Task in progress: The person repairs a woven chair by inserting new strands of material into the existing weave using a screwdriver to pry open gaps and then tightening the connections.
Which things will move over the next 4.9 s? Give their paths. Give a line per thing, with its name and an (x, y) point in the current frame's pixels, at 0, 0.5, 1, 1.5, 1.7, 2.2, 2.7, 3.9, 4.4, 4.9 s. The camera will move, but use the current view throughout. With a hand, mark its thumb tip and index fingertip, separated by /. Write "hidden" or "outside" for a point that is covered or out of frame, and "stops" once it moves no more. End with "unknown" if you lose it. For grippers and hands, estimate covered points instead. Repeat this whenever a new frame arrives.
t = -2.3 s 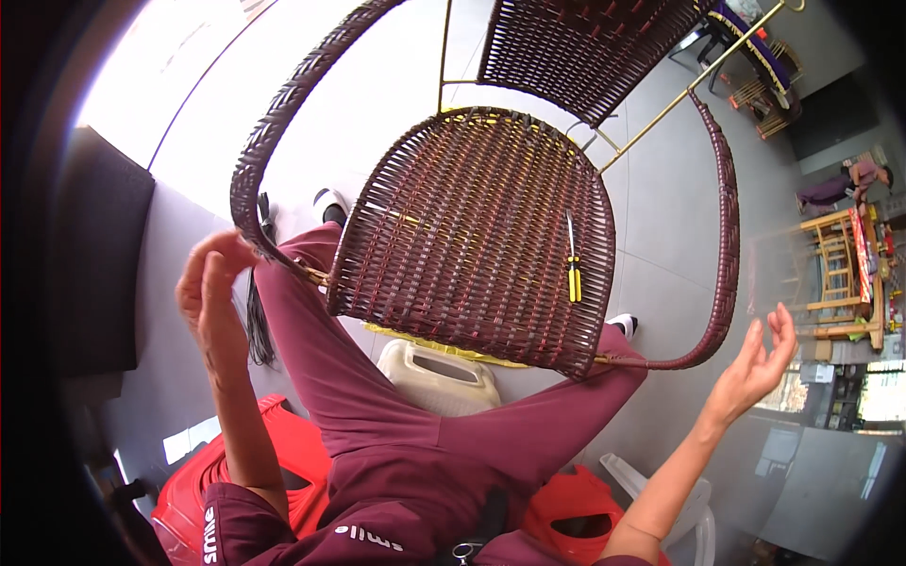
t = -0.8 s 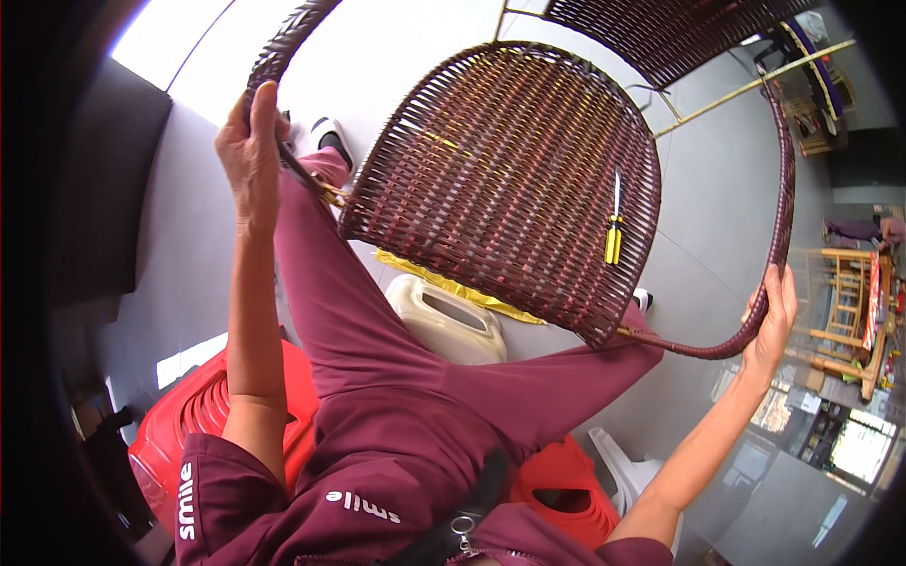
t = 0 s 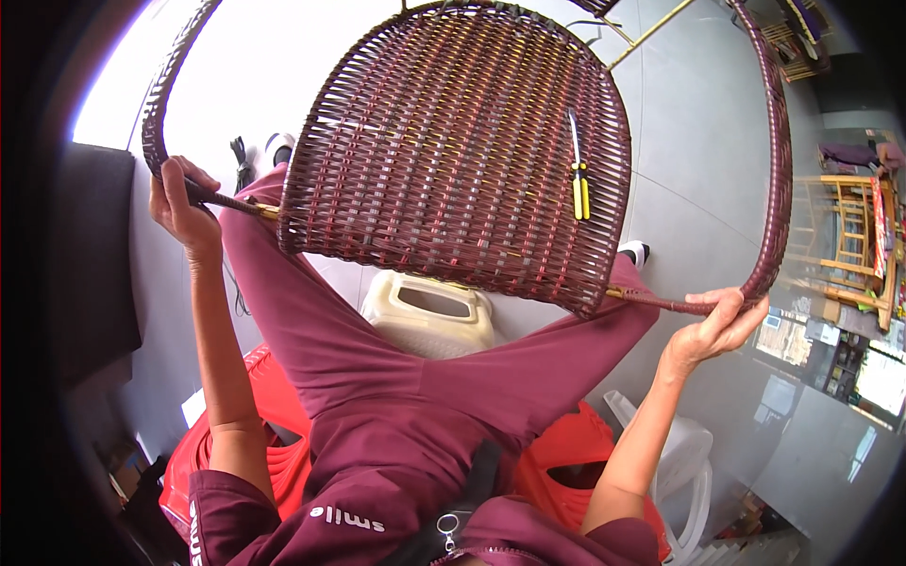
maroon woven chair with gold metal frame: (460, 149) (457, 184) (466, 152) (474, 165) (467, 162) (463, 155) (468, 139) (475, 151) stops
yellow-handled screwdriver: (579, 170) (579, 170) (576, 151) (635, 208) (627, 202) (628, 206) (621, 218) (617, 227) stops
left hand: (168, 163)/(188, 169) (173, 133)/(193, 143) (182, 113)/(200, 127) (176, 112)/(198, 121) (171, 117)/(194, 128) (175, 122)/(194, 135) (176, 176)/(193, 176) (178, 200)/(149, 193) (567, 275)/(579, 232) (569, 264)/(581, 233)
right hand: (738, 292)/(753, 277) (748, 275)/(774, 267) (569, 168)/(587, 139) (596, 221)/(620, 203) (594, 221)/(607, 209) (589, 232)/(603, 210) (580, 246)/(602, 227) (594, 229)/(599, 236) stops

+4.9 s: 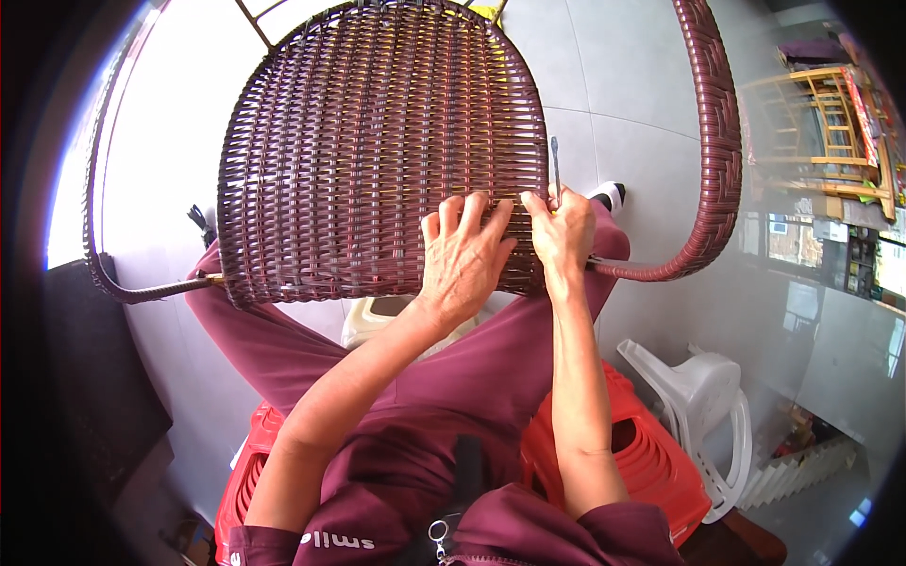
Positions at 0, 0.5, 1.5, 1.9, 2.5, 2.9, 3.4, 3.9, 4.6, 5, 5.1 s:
maroon woven chair with gold metal frame: (385, 153) (383, 152) (372, 150) (371, 158) (372, 157) (365, 157) (361, 162) (365, 166) (367, 166) (362, 170) (363, 172)
yellow-handled screwdriver: (556, 184) (556, 182) (563, 186) (573, 187) (571, 187) (570, 185) (576, 192) (578, 186) stops
left hand: (505, 241)/(507, 204) (499, 208)/(500, 203) (400, 192)/(347, 143) (317, 178)/(260, 150) (262, 179)/(225, 179) (409, 139)/(355, 95) (411, 148)/(360, 105) (371, 210)/(332, 157) (389, 329)/(348, 271) stops
right hand: (529, 195)/(536, 204) (529, 194)/(535, 200) (531, 195)/(540, 203) (538, 194)/(560, 211) (540, 197)/(554, 212) (542, 195)/(553, 208) (544, 201)/(553, 212) (545, 194)/(563, 211) (541, 195)/(549, 200) (539, 195)/(551, 207) (540, 193)/(559, 210)

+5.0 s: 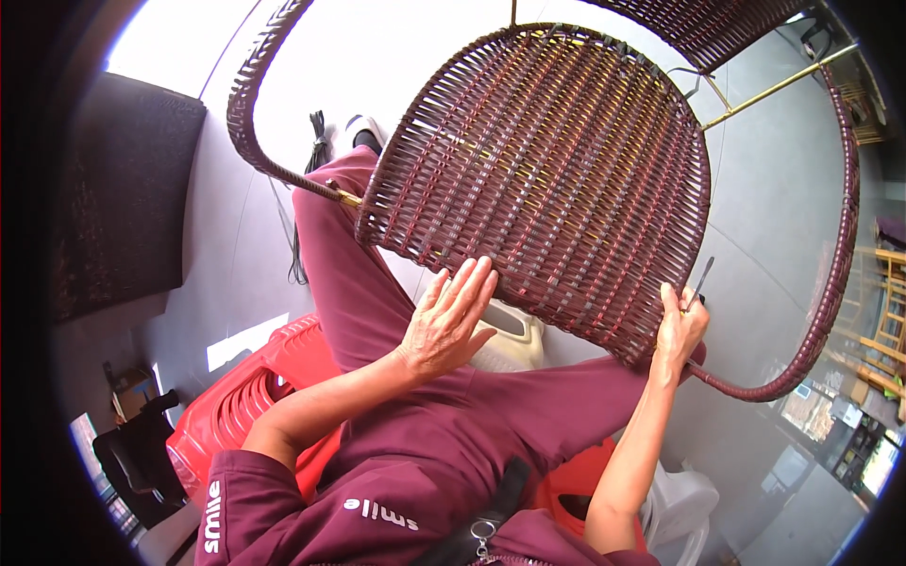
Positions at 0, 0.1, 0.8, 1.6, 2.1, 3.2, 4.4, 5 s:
maroon woven chair with gold metal frame: (545, 187) (545, 189) (545, 186) (547, 189) (547, 188) (547, 196) (527, 207) (563, 193)
yellow-handled screwdriver: (695, 293) (697, 293) (695, 291) (693, 288) (695, 289) (694, 316) (765, 381) (817, 344)
left hand: (487, 333)/(491, 274) (490, 334)/(494, 272) (472, 316)/(476, 254) (488, 320)/(504, 268) (509, 330)/(526, 284) (408, 280)/(387, 239) (284, 65)/(298, 80) (267, 74)/(291, 91)
right hand: (667, 286)/(670, 301) (668, 286)/(674, 306) (667, 284)/(670, 291) (668, 282)/(671, 300) (670, 283)/(671, 290) (674, 310)/(687, 302) (769, 346)/(773, 347) (798, 314)/(795, 327)

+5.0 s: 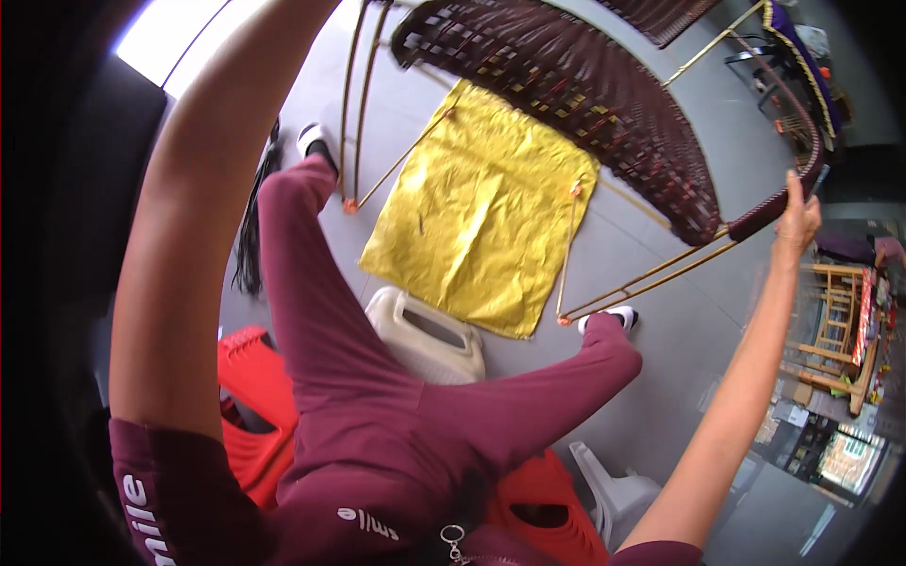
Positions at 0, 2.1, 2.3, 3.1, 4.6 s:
maroon woven chair with gold metal frame: (573, 99) (526, 146) (531, 139) (567, 102) (542, 82)
left hand: outside (265, 47)/(268, 60) (246, 54)/(251, 70) (311, 188)/(322, 200) (431, 92)/(450, 103)
right hand: (790, 170)/(789, 192) outside outside (838, 429)/(839, 424) (803, 59)/(814, 76)

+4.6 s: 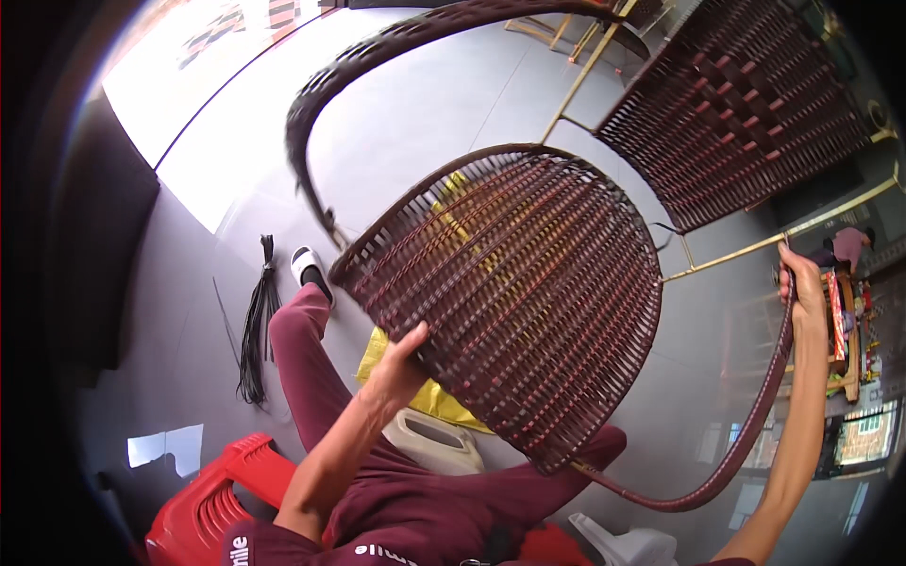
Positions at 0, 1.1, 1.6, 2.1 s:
maroon woven chair with gold metal frame: (512, 297) (497, 240) (498, 233) (521, 195)
left hand: (420, 328)/(435, 310) (407, 193)/(428, 214) (403, 186)/(423, 208) (334, 226)/(333, 235)
right hand: (776, 244)/(781, 263) (769, 232)/(772, 239) (774, 232)/(771, 236) (783, 228)/(751, 244)

